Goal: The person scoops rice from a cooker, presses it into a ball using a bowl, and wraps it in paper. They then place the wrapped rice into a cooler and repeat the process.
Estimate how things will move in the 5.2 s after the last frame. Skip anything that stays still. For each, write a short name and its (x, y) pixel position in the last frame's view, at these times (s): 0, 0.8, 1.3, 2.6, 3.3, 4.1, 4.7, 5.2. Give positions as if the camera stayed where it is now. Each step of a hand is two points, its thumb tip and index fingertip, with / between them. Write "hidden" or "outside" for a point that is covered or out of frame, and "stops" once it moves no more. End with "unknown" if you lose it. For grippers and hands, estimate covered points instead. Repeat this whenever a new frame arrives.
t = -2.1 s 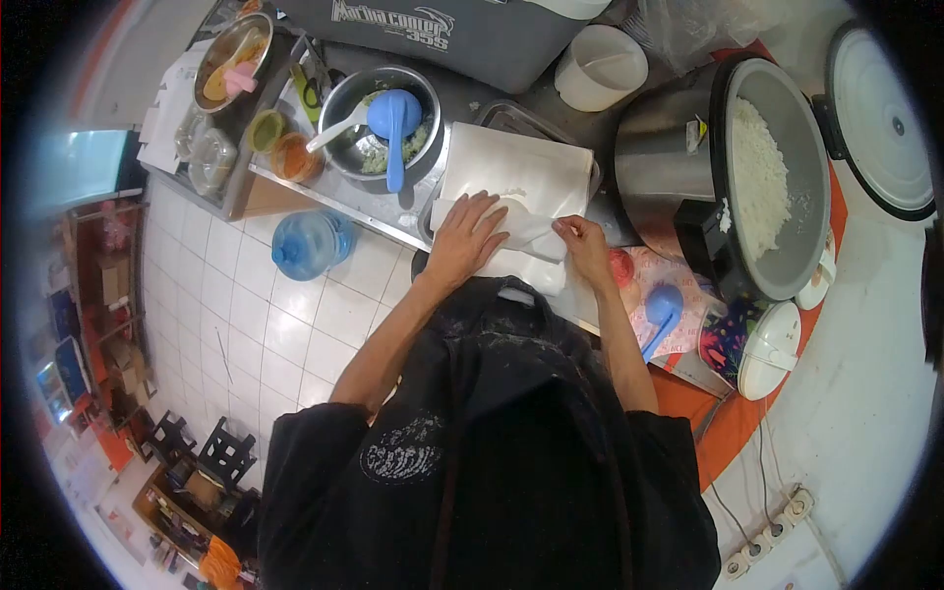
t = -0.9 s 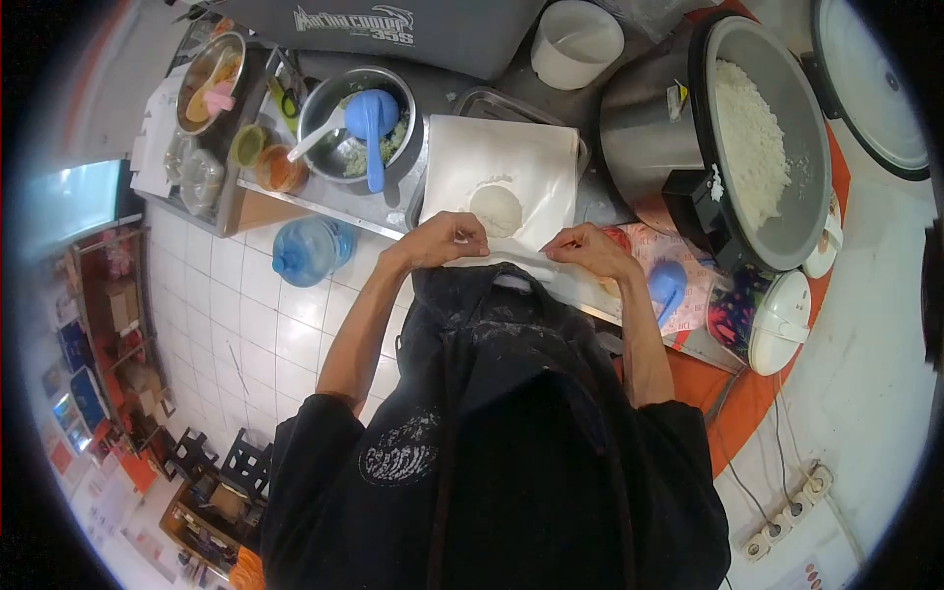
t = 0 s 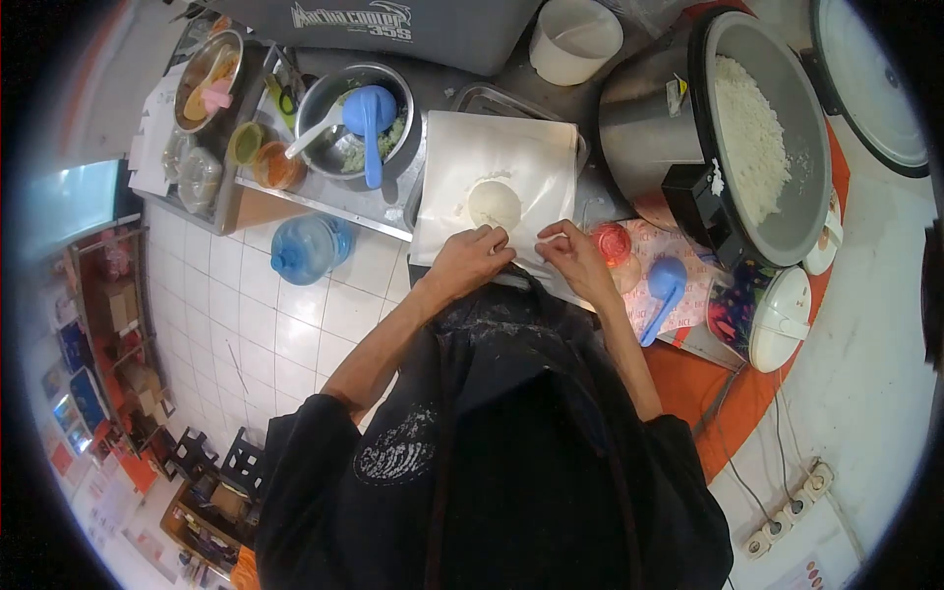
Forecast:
white paper wrapper with rice ball: (494, 208) (499, 197) (501, 191) (497, 196) (503, 199) (506, 204) (511, 198) (504, 202)
left hand: (508, 263)/(508, 252) (462, 192)/(451, 190) (505, 242)/(515, 208) (498, 240)/(511, 206) (505, 225)/(522, 192) (469, 210)/(478, 193) (476, 187)/(479, 176) (475, 207)/(476, 195)
right hand: (538, 249)/(543, 245) (563, 201)/(561, 194) (562, 194)/(567, 182) (531, 202)/(527, 186) (521, 233)/(512, 210) (542, 230)/(538, 215) (541, 204)/(548, 196) (499, 218)/(529, 204)

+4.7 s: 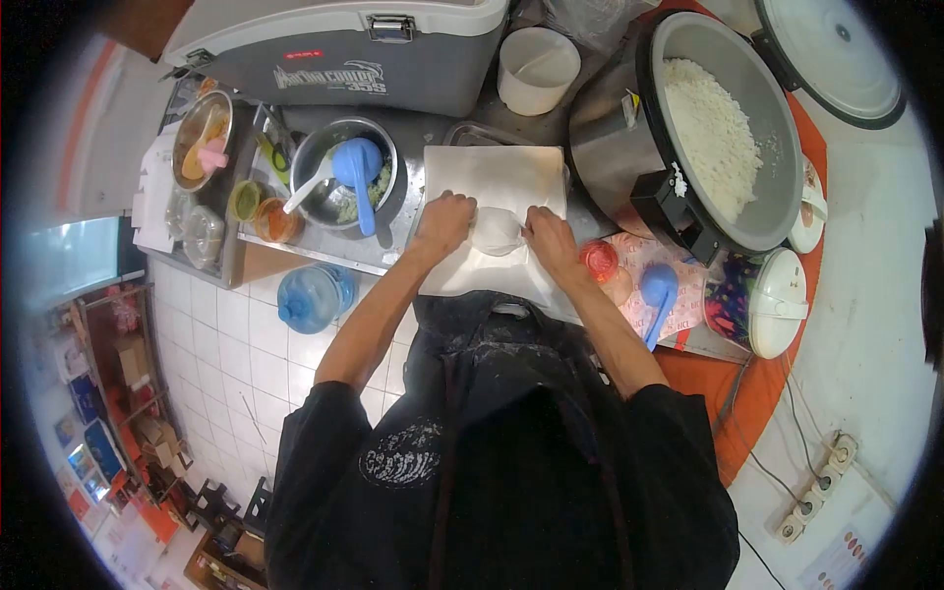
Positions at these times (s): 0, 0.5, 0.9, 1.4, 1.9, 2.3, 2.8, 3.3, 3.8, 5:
white paper wrapper with rice ball: (497, 230) (491, 235) (480, 236) (457, 198) outside (307, 14) (304, 12) hidden hidden hidden
blue plastic bowl-shaped scoop: (659, 286) (659, 286) (659, 286) (659, 286) (659, 286) (659, 286) (659, 286) (659, 286) (681, 299) (667, 125)
left hand: (463, 224)/(465, 213) (464, 244)/(465, 232) (457, 243)/(455, 231) (431, 207)/(421, 188) (261, 54)/(229, 40) (270, 68)/(236, 43) (275, 69)/(239, 43) (254, 33)/(204, 34) (651, 163)/(627, 95) (670, 167)/(657, 137)
right hand: (527, 233)/(532, 224) (487, 250)/(515, 234) (482, 234)/(498, 225) (468, 193)/(470, 171) outside (300, 7)/outside (311, 10)/outside outside (672, 334)/(685, 327) (695, 139)/(677, 121)

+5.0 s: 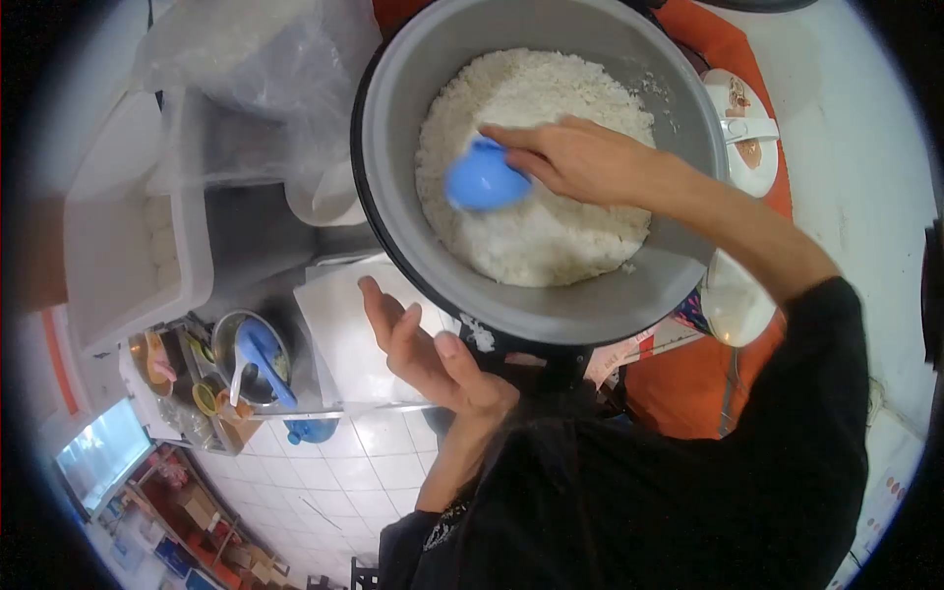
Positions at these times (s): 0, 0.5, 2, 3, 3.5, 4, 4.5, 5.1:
blue plastic bowl-shaped scoop: (487, 178) (542, 253) (609, 198) (658, 317) (367, 365) (357, 354) (346, 369) (582, 329)
left hand: (441, 335)/(411, 299) (445, 337)/(412, 304) (456, 362)/(402, 326) (383, 385)/(328, 357) (366, 397)/(326, 367) (410, 383)/(337, 350) (411, 376)/(337, 351) (398, 398)/(390, 382)
right hand: (525, 184)/(499, 163) (563, 230)/(539, 203) (685, 194)/(648, 194) (730, 325)/(672, 318) (403, 370)/(395, 335) (380, 359)/(369, 328) (374, 365)/(368, 327) (588, 340)/(620, 320)

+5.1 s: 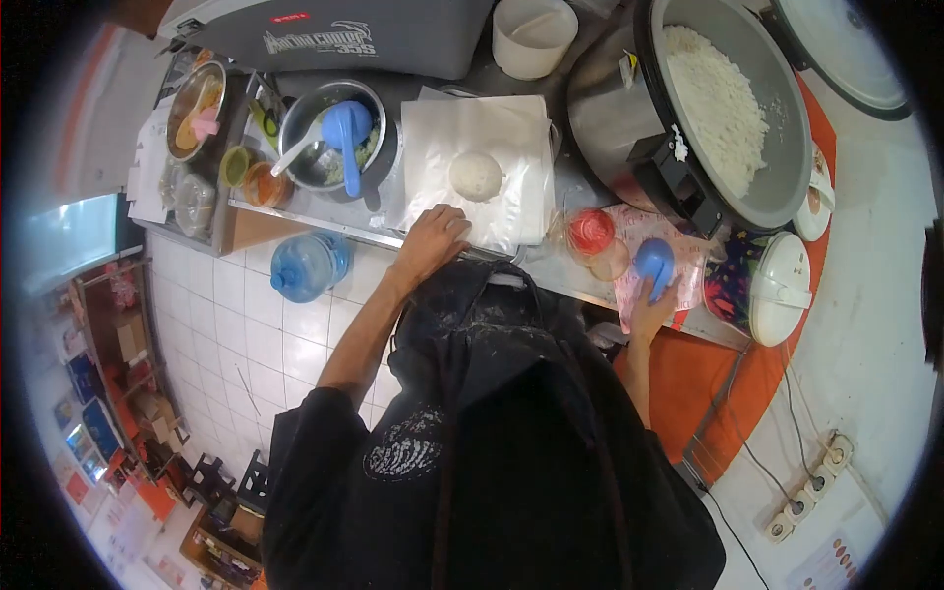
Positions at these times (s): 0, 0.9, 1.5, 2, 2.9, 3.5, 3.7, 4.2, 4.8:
white paper wrapper with rice ball: (475, 176) (490, 207) (490, 207) (492, 205) (492, 206) (486, 200) (485, 199) (481, 208) (485, 213)
left hand: (462, 246)/(467, 223) (447, 267)/(449, 252) (455, 239)/(451, 227) (463, 251)/(458, 241) (493, 247)/(503, 224) (502, 253)/(511, 217) (502, 252)/(512, 216) (498, 253)/(509, 218) (494, 238)/(499, 189)
right hand: (650, 278)/(679, 275) (535, 261)/(528, 250) (537, 237)/(540, 233) (532, 227)/(535, 222) (531, 194)/(538, 193) (490, 145)/(488, 128) (489, 150)/(490, 137) (503, 200)/(496, 189) (502, 229)/(501, 221)

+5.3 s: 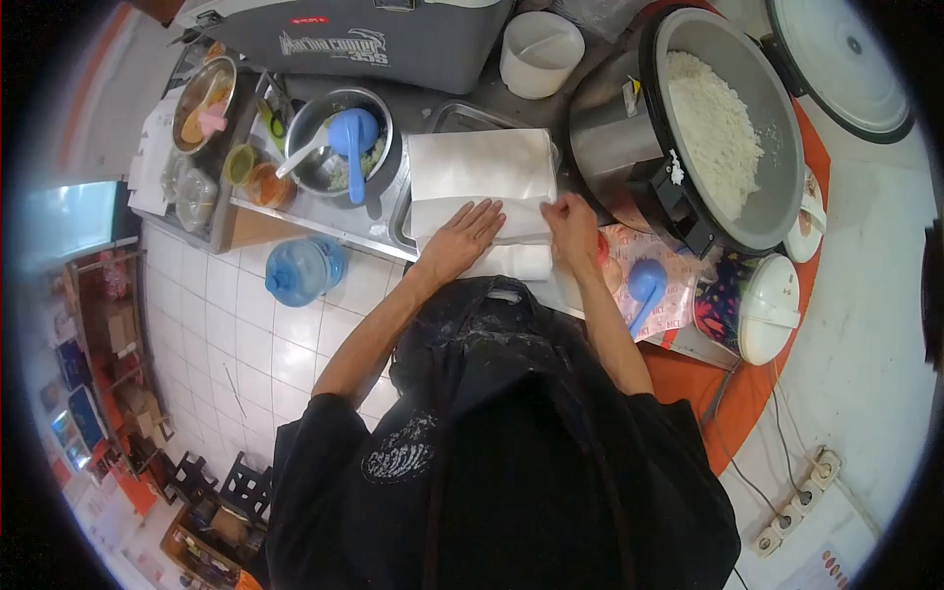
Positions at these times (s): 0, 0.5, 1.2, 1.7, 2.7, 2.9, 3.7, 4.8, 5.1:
white paper wrapper with rice ball: (490, 221) (489, 224) (498, 216) (485, 208) (468, 202) (465, 197) outside outside hidden
left hand: (484, 243)/(503, 215) (466, 252)/(483, 222) (471, 203)/(474, 185) (453, 204)/(452, 197) (442, 212)/(441, 200) (443, 211)/(440, 201) (276, 142)/(306, 96) (245, 134)/(281, 102) (309, 119)/(365, 93)
right hand: (540, 205)/(553, 205) (509, 259)/(526, 218) (523, 222)/(528, 209) (519, 203)/(519, 194) (471, 199)/(492, 200) (472, 192)/(482, 185) outside outside (786, 279)/(777, 283)

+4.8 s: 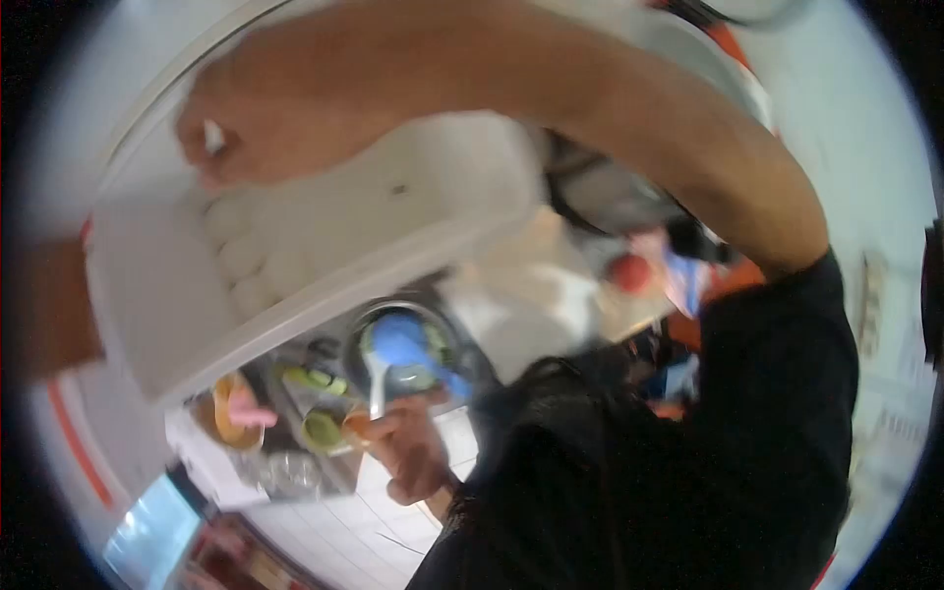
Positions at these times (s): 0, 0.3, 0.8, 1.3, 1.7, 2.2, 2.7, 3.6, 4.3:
blue plastic bowl-shaped scoop: (686, 276) (686, 276) (780, 246) (614, 146) (639, 188) (644, 135) (680, 208) (726, 167) (527, 309)
left hand: (393, 471)/(391, 425) (510, 460)/(519, 402) (714, 268)/(673, 238) (710, 230)/(702, 211) (710, 235)/(699, 220) (711, 228)/(703, 220) (710, 229)/(705, 223) (709, 236)/(699, 223) (551, 352)/(501, 337)
right hand: (228, 186)/(226, 148) (806, 259)/(799, 257) (783, 266)/(787, 251) (653, 128)/(635, 108) (673, 171)/(647, 156) (681, 135)/(657, 122) (707, 185)/(687, 181) (770, 164)/(746, 164) (553, 321)/(549, 285)

